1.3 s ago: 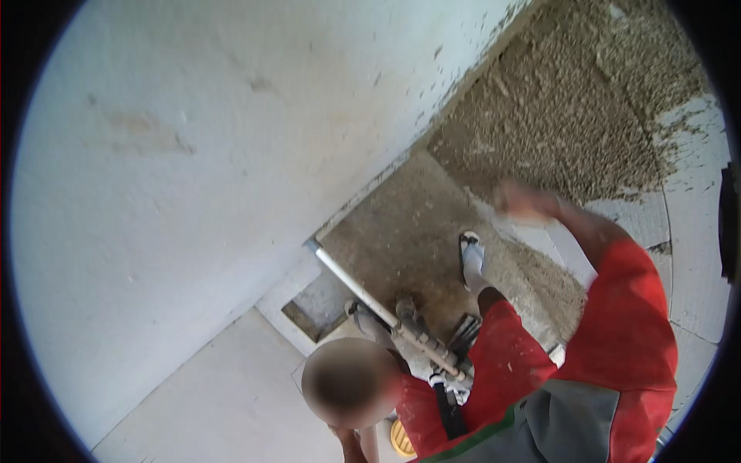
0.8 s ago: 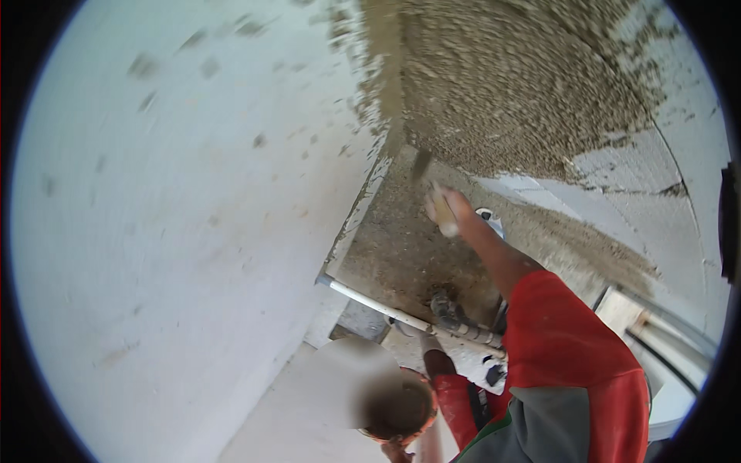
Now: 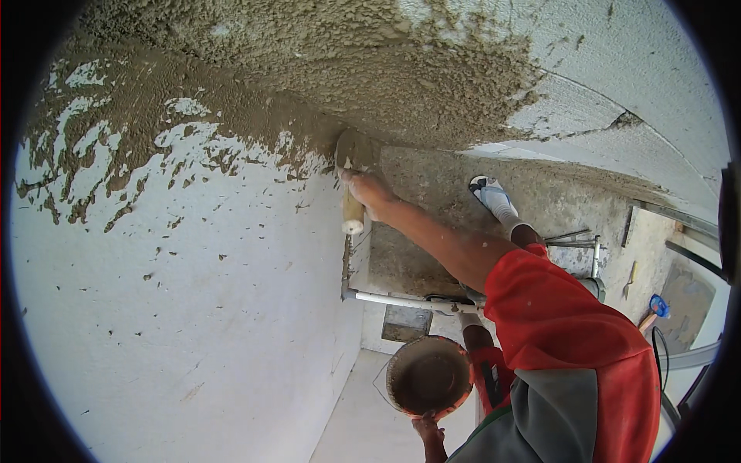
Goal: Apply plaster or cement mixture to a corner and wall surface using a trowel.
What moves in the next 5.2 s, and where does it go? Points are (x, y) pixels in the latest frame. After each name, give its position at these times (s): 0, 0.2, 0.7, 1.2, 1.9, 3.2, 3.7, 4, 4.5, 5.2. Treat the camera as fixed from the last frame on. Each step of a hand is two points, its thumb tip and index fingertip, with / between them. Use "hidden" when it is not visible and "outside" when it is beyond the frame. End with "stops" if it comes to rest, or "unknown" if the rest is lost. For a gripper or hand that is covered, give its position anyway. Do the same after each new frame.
wooden-handled trowel: (354, 176) (371, 207) (376, 177) (376, 183) (303, 136) (271, 136) (403, 244) (385, 179) (378, 187) (380, 193)
orange mortar bucket: (428, 377) (432, 376) (432, 375) (426, 377) (411, 375) (403, 385) (412, 379) (418, 377) (419, 385) (424, 378)
left hand: (439, 413)/(426, 410) (442, 413)/(426, 409) (437, 412)/(424, 409) (427, 410)/(414, 413) (409, 411)/(395, 410) (406, 417)/(390, 418) (408, 409)/(397, 406) (420, 408)/(411, 404) (418, 415)/(407, 411) (422, 411)/(408, 412)
right hand: (340, 169)/(344, 179) (360, 197)/(363, 202) (380, 179)/(375, 182) (381, 182)/(370, 188) (302, 108)/(297, 115) (270, 105)/(262, 122) (383, 233)/(389, 238) (384, 186)/(387, 189) (372, 199)/(376, 200) (378, 204)/(379, 203)

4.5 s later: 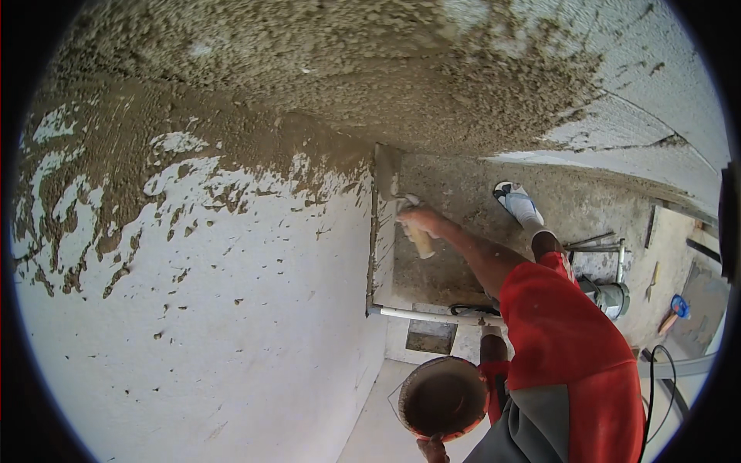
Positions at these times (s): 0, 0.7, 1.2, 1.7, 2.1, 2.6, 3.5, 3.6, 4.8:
wooden-handled trowel: (402, 200) (404, 207) (409, 211) (401, 202) (393, 210) (400, 214) (461, 237) (455, 235) (490, 240)
right hand: (396, 214)/(400, 214) (403, 218)/(403, 217) (408, 223)/(407, 218) (397, 211)/(399, 213) (388, 219)/(386, 205) (394, 224)/(393, 210) (460, 246)/(461, 228) (452, 245)/(453, 229) (480, 268)/(485, 254)

